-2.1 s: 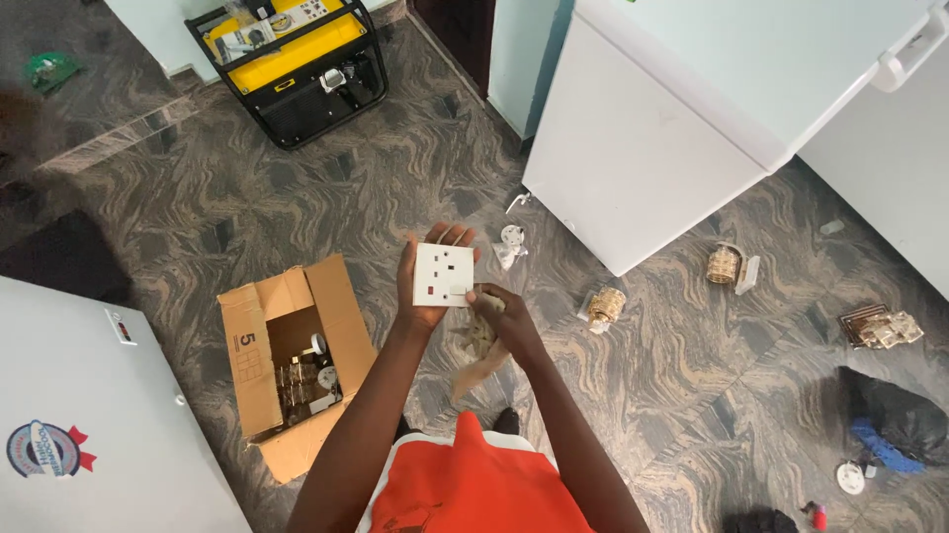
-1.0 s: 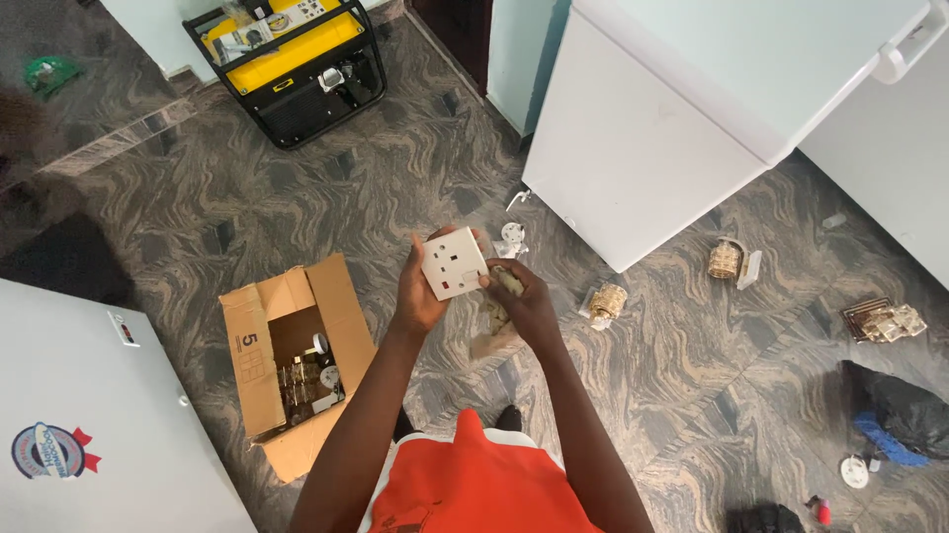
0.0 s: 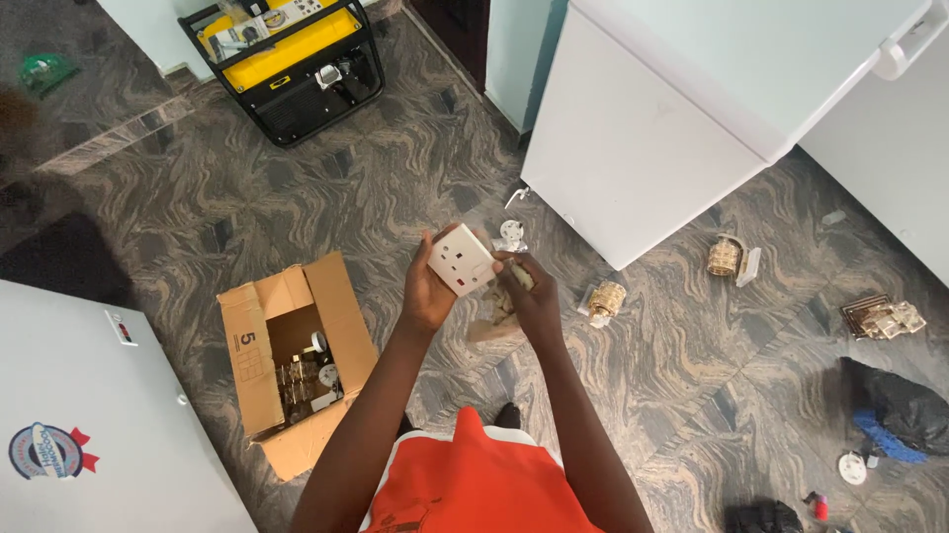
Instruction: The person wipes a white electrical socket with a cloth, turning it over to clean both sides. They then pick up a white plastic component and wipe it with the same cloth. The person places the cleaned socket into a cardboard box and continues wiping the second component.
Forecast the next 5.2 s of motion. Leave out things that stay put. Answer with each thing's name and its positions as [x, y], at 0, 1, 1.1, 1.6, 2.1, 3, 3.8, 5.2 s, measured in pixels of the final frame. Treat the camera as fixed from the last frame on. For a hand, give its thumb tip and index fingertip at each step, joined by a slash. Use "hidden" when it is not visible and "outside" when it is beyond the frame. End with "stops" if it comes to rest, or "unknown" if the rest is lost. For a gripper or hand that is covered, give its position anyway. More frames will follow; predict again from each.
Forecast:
white square electrical socket: [461, 259] [423, 277] [420, 276] [418, 279] [419, 280] [432, 295] [409, 289] [357, 399]
beige wiping cloth: [501, 303] [469, 301] [459, 306] [457, 304] [483, 309] [479, 293] [433, 324] [452, 387]
left hand: [422, 234]/[456, 225] [432, 232]/[444, 254] [431, 231]/[444, 250] [421, 224]/[439, 242] [418, 221]/[436, 243] [444, 241]/[456, 259] [391, 273]/[416, 273] [368, 423]/[350, 416]
right hand: [498, 267]/[495, 259] [449, 301]/[452, 288] [441, 310]/[444, 297] [443, 311]/[443, 300] [478, 283]/[477, 276] [460, 287]/[473, 278] [428, 321]/[436, 294] [439, 361]/[440, 363]

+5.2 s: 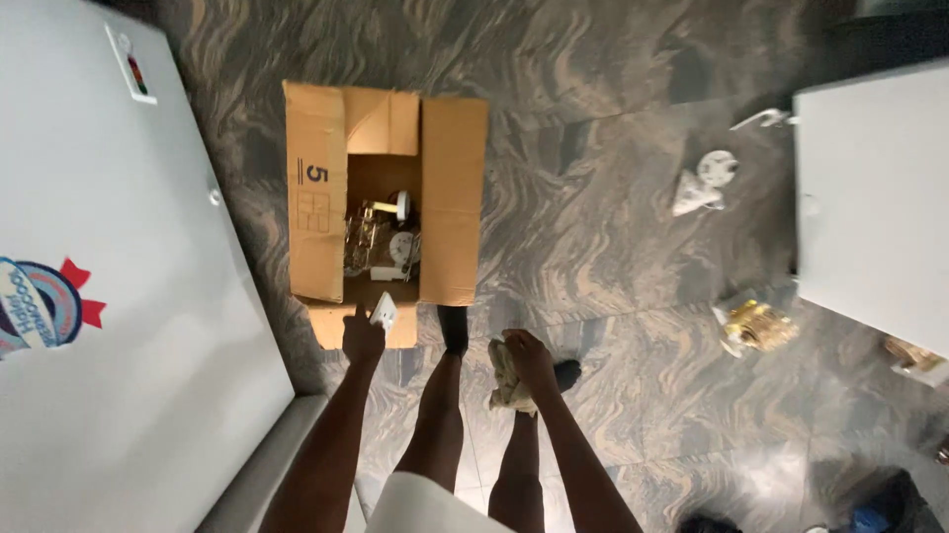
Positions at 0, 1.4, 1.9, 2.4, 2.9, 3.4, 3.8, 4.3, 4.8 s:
white square electrical socket: [384, 311] [356, 268] stops
beige wiping cloth: [507, 378] [508, 358] [642, 467] [694, 532] [701, 525] [756, 450] [709, 364] [729, 297] [655, 232]
left hand: [379, 323]/[361, 301] [494, 324]/[472, 283] [623, 456]/[600, 396] outside/[685, 512] outside/[721, 501] [769, 507]/[765, 420] [696, 380]/[688, 331] [693, 308]/[684, 292] [683, 259]/[673, 240]
right hand: [510, 337]/[506, 332] [520, 322]/[515, 316] [684, 466]/[669, 446] outside/[693, 499] [719, 517]/[699, 490] [742, 452]/[752, 425] [744, 383]/[723, 362] [820, 315]/[782, 290] [829, 304]/[791, 282]

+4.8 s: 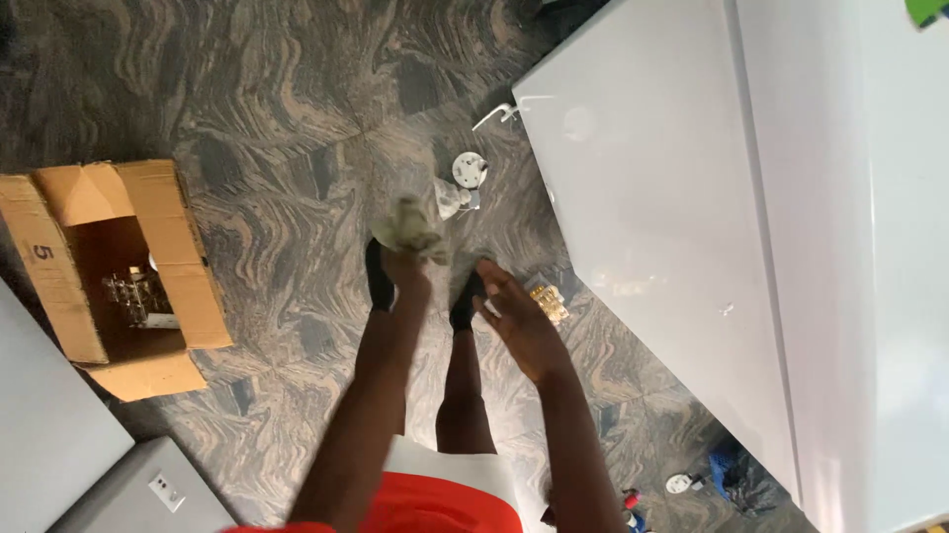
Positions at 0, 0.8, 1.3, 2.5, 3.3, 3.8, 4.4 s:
beige wiping cloth: [409, 232] [482, 258] [481, 274] [495, 249] [596, 314] [550, 432] [509, 526]
knotted bag of white plastic parts: [449, 198] [449, 198] [449, 198] [447, 218] [483, 260] [455, 247] [441, 285]
left hand: [445, 251]/[430, 236] [472, 259]/[467, 249] [454, 217]/[461, 194] [447, 229]/[480, 220] [481, 316]/[488, 278] [400, 308]/[448, 238] [380, 375]/[442, 299]
right hand: [497, 285]/[485, 266] [489, 252]/[489, 247] [487, 270]/[498, 262] [471, 292]/[479, 258] [597, 328]/[603, 297] [541, 456]/[562, 407] outside/[522, 491]

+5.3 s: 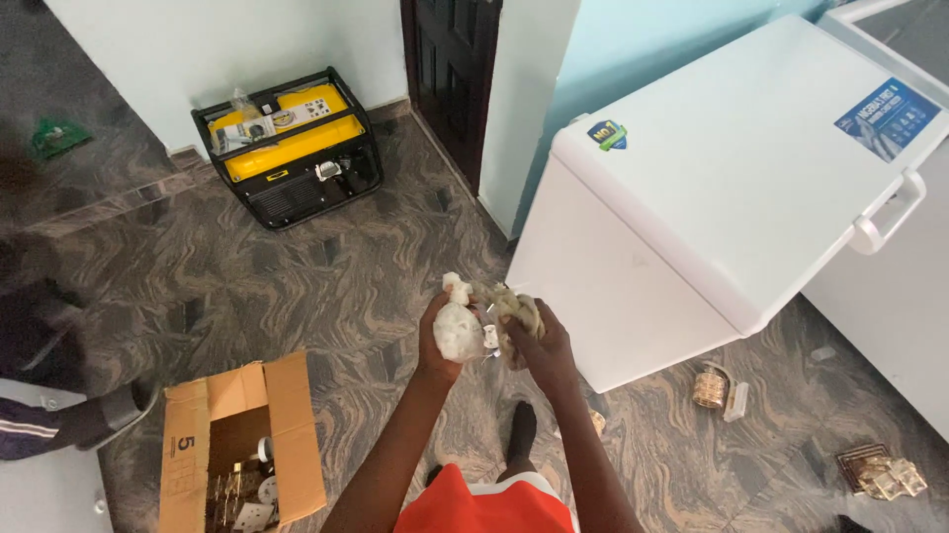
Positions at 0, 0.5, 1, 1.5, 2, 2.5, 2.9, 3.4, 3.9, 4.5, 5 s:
beige wiping cloth: [517, 315] [500, 314] [537, 309] [518, 309] [514, 310] [538, 318] [522, 310] [532, 315] [552, 317] [493, 320] [482, 334]
knotted bag of white plastic parts: [457, 324] [470, 316] [504, 296] [463, 297] [471, 300] [464, 306] [470, 304] [475, 313] [463, 309] [460, 294] [469, 284]
left hand: [446, 294]/[463, 290] [459, 292]/[466, 285] [475, 306]/[476, 285] [452, 299]/[460, 281] [448, 295]/[469, 283] [436, 296]/[463, 287] [442, 296]/[466, 285] [466, 307]/[472, 291] [450, 309]/[450, 297] [464, 306]/[454, 293] [451, 280]/[438, 281]
right hand: [509, 321]/[513, 306] [464, 344]/[513, 301] [507, 318]/[534, 300] [527, 311]/[530, 300] [504, 316]/[518, 296] [541, 313]/[545, 298] [515, 317]/[520, 303] [517, 315]/[526, 302] [545, 315]/[549, 302] [499, 314]/[509, 301] [478, 347]/[493, 315]

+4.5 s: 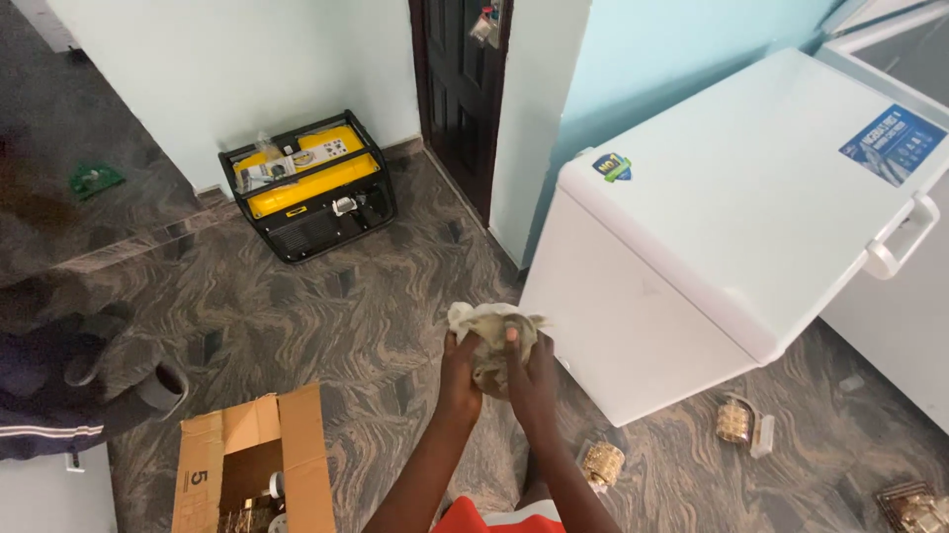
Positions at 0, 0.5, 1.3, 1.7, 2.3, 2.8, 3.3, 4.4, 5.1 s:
beige wiping cloth: [504, 343] [493, 358] [528, 342] [494, 348] [505, 364] [500, 355] [510, 358] [536, 357] [517, 343]
knotted bag of white plastic parts: [472, 318] [480, 308] [480, 325] [476, 331] [472, 337] [476, 345] [483, 340] [479, 333] [482, 340]
left hand: [475, 330]/[466, 318] [462, 305]/[450, 306] [464, 323]/[453, 319] [472, 345]/[477, 335] [452, 331]/[452, 328] [477, 352]/[478, 343] [493, 351]/[481, 341] [452, 324]/[466, 316] [459, 327]/[484, 317]
right hand: [509, 338]/[520, 325] [489, 371]/[504, 339] [524, 342]/[540, 326] [481, 362]/[507, 329] [494, 374]/[508, 345] [487, 369]/[502, 341] [504, 366]/[520, 343] [541, 349]/[553, 340] [510, 344]/[524, 331]

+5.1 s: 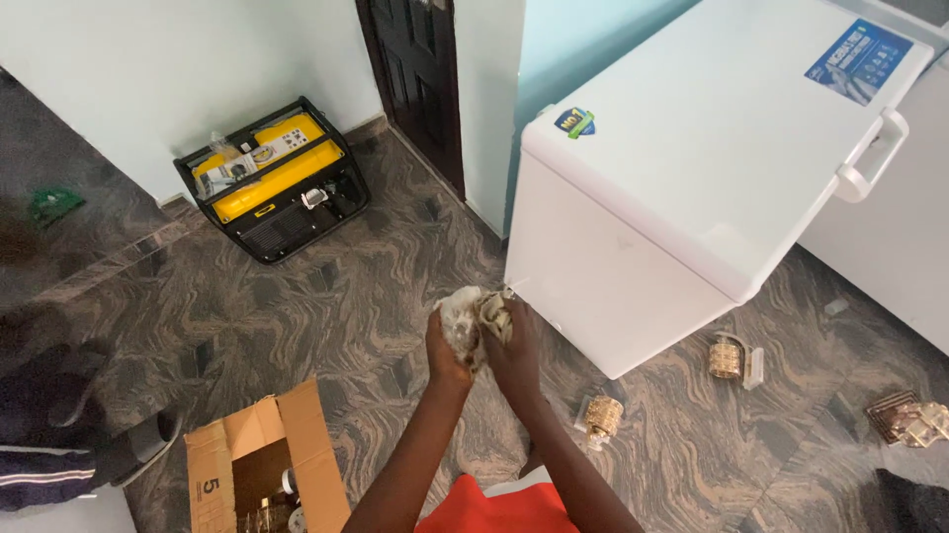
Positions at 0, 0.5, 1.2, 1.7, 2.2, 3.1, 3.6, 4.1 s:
beige wiping cloth: [494, 318] [495, 304] [479, 319] [484, 315] [489, 309] [510, 292] [496, 275] [480, 305]
knotted bag of white plastic parts: [461, 320] [455, 323] [450, 319] [458, 322] [458, 318] [453, 303] [467, 297] [450, 314]
left hand: [436, 310]/[461, 297] [429, 313]/[453, 304] [421, 311]/[444, 308] [437, 307]/[463, 313] [436, 298]/[458, 305] [441, 294]/[447, 289] [459, 295]/[455, 281] [449, 299]/[450, 293]
right hand: [487, 321]/[499, 306] [504, 293]/[516, 264] [463, 317]/[462, 289] [475, 319]/[476, 291] [480, 308]/[485, 289] [504, 287]/[511, 274] [490, 281]/[494, 265] [473, 305]/[479, 285]

